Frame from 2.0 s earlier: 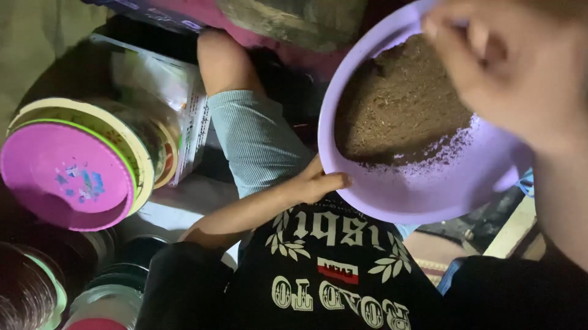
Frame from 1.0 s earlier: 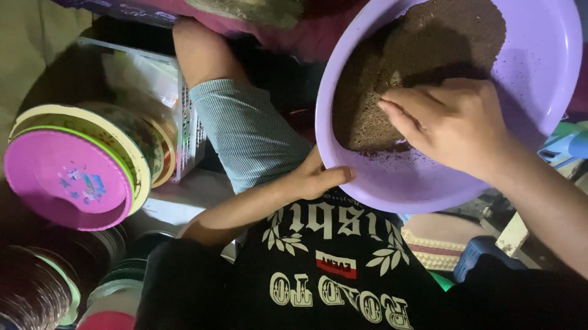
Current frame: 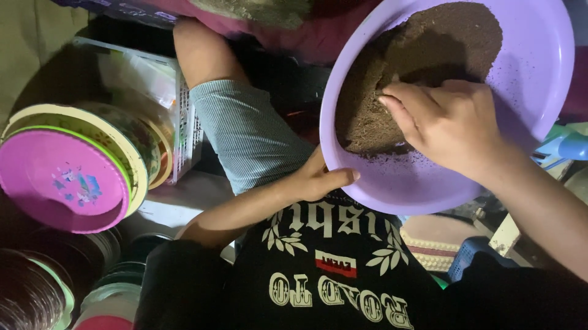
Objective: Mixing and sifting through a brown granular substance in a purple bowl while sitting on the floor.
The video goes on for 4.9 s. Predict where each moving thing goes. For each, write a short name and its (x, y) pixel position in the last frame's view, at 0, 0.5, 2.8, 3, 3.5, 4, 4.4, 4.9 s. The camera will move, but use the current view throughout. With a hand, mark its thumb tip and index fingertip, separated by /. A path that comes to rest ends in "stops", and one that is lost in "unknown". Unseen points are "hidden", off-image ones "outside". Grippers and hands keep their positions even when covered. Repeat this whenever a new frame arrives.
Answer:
purple plastic bowl: (447, 92) (448, 93) (426, 116) (426, 106) (440, 114) (438, 112) (431, 107) (428, 105)
left hand: (353, 182)/(357, 123) (352, 180)/(360, 133) (343, 187)/(358, 145) (330, 186)/(342, 141) (338, 192)/(349, 136) (337, 193)/(347, 144) (335, 191)/(341, 133) (337, 193)/(345, 139)
right hand: (394, 92)/(394, 88) (382, 101)/(387, 90) unknown

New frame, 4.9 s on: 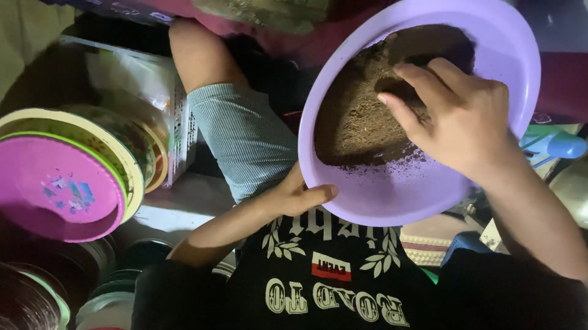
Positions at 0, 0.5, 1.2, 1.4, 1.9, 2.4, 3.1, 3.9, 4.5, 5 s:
purple plastic bowl: (419, 110) (421, 111) (424, 112) (425, 110) (420, 109) (419, 110) (410, 115) (383, 113) (386, 107) (419, 103)
left hand: (329, 197)/(337, 143) (331, 198)/(337, 142) (334, 198)/(340, 142) (331, 197)/(340, 144) (330, 196)/(334, 139) (331, 194)/(335, 140) (327, 191)/(331, 137) (314, 183)/(318, 134) (296, 171)/(300, 119) (333, 118)/(330, 99)
right hand: (386, 87)/(400, 66) (397, 82)/(399, 80) (397, 79)/(398, 82) (419, 76)/(419, 83) (395, 88)/(409, 80) (402, 85)/(405, 84) (427, 59)/(428, 59) unknown

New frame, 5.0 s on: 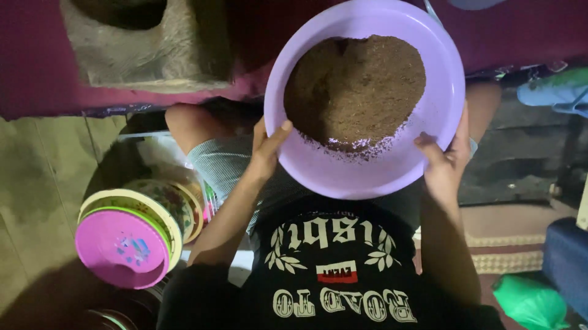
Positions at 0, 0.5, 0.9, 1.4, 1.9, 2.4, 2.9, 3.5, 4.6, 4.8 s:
purple plastic bowl: (364, 99) (381, 94) (378, 98) (379, 95) (370, 103) (363, 114) (383, 105) (371, 97) (394, 119) (387, 120)
left hand: (289, 132)/(291, 117) (304, 154)/(302, 136) (298, 149)/(295, 128) (296, 155)/(296, 138) (298, 144)/(297, 125) (302, 157)/(294, 138) (297, 163)/(299, 155) (298, 155)/(300, 145) (298, 147)/(307, 129) (310, 121)/(304, 93)
right hand: (421, 148)/(455, 97) (423, 154)/(436, 136) (428, 151)/(431, 136) (429, 157)/(428, 146) (425, 147)/(427, 134) (412, 156)/(423, 144) (432, 165)/(436, 152) (424, 155)/(426, 144) (431, 201)/(429, 201) (422, 208)/(419, 205)

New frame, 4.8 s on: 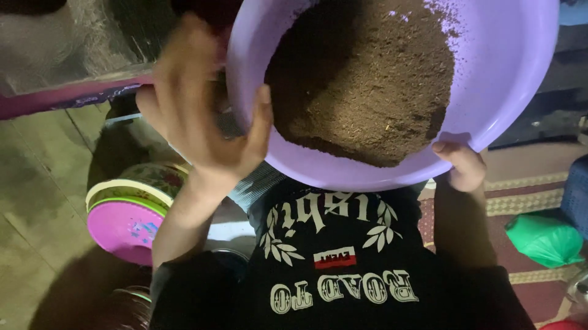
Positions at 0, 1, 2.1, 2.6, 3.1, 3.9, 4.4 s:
purple plastic bowl: (391, 57) (385, 50) (396, 49) (392, 32) (385, 23) (384, 39) (399, 30)
left hand: (264, 88)/(237, 54) (373, 75)/(369, 73) outside unknown
right hand: (439, 159)/(434, 156) (430, 144)/(434, 145) (430, 146)/(436, 147) (431, 130)/(441, 129) (441, 126)/(447, 126) (429, 130)/(439, 128) (454, 125)/(453, 126)

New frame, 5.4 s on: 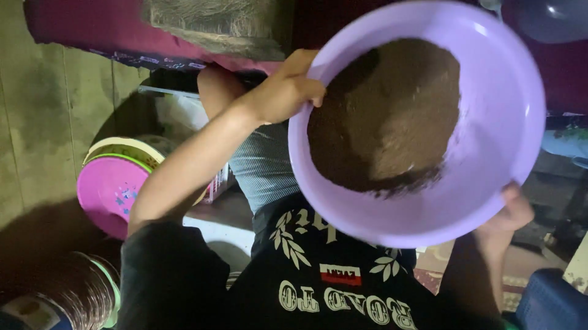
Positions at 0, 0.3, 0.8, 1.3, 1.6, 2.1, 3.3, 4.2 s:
purple plastic bowl: (416, 125) (408, 133) (402, 137) (405, 133) (404, 132) (402, 128) (414, 111) (411, 115)
left hand: (317, 95)/(335, 68) (329, 79)/outside (348, 84)/(398, 55) (365, 54)/(372, 51) (362, 54)/(372, 48) (360, 46)/(372, 31) (294, 36)/(298, 31) (346, 76)/(369, 48)
right hand: (503, 192)/(483, 173) (448, 206)/(468, 196) (444, 209)/(459, 199) (446, 211)/(462, 199) (445, 208)/(461, 197) (440, 210)/(462, 196) (438, 203)/(466, 175) (429, 213)/(461, 185)

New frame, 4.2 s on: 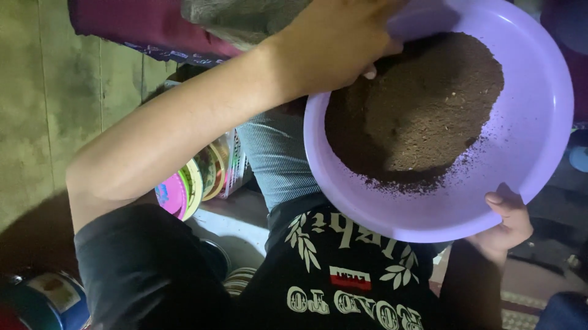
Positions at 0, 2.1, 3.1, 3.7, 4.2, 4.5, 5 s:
purple plastic bowl: (438, 117) (442, 109) (440, 109) (402, 122) (416, 123) (417, 123) (411, 118)
right hand: (449, 221)/(487, 194) (458, 202)/(493, 186) (453, 209)/(491, 193) (468, 191)/(454, 189) (479, 194)/(475, 158) (480, 190)/(475, 159) (466, 188)/(459, 185)

